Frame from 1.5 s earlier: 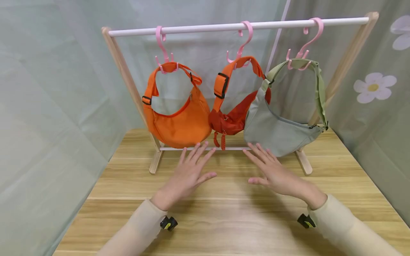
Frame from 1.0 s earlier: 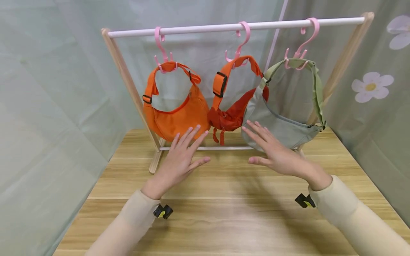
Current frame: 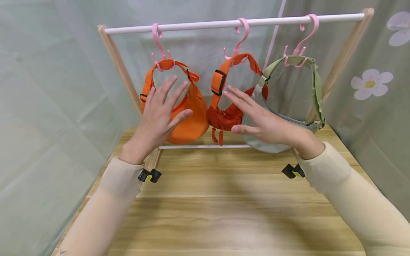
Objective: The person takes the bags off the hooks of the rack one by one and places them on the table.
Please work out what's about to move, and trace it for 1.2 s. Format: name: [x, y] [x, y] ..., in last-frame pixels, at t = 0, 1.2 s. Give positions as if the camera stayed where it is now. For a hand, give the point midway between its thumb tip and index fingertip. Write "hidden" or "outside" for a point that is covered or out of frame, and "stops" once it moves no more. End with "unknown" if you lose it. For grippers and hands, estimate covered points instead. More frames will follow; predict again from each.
left hand: [182, 98] [161, 34]
right hand: [220, 112] [189, 82]

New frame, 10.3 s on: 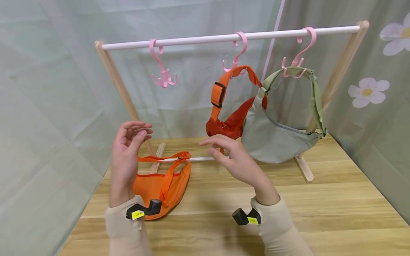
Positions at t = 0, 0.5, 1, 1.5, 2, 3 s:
left hand: [137, 127] [160, 128] [186, 132] [197, 125] [200, 118] unknown
right hand: [196, 148] [221, 133] [237, 130] [245, 112] [252, 88] unknown

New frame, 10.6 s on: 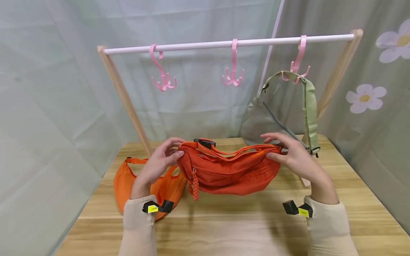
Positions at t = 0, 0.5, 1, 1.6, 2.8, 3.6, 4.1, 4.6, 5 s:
dark red waist bag with orange strap: [227, 172] [227, 175] [227, 180] [227, 184] [225, 182] stops
left hand: [177, 147] [181, 151] [184, 156] [189, 160] [189, 157] [187, 157] [187, 149] [191, 145] [198, 146]
right hand: [256, 146] [252, 147] [250, 154] [248, 159] [247, 155] [249, 152] [248, 147] [252, 141] [256, 138]

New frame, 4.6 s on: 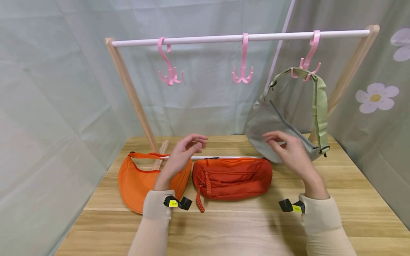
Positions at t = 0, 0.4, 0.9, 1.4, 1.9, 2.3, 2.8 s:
left hand: [197, 142] [204, 143] [207, 143] [214, 141] [223, 133] [228, 132] unknown
right hand: [260, 139] [264, 136] [267, 135] [289, 116] [326, 81] [324, 42] unknown

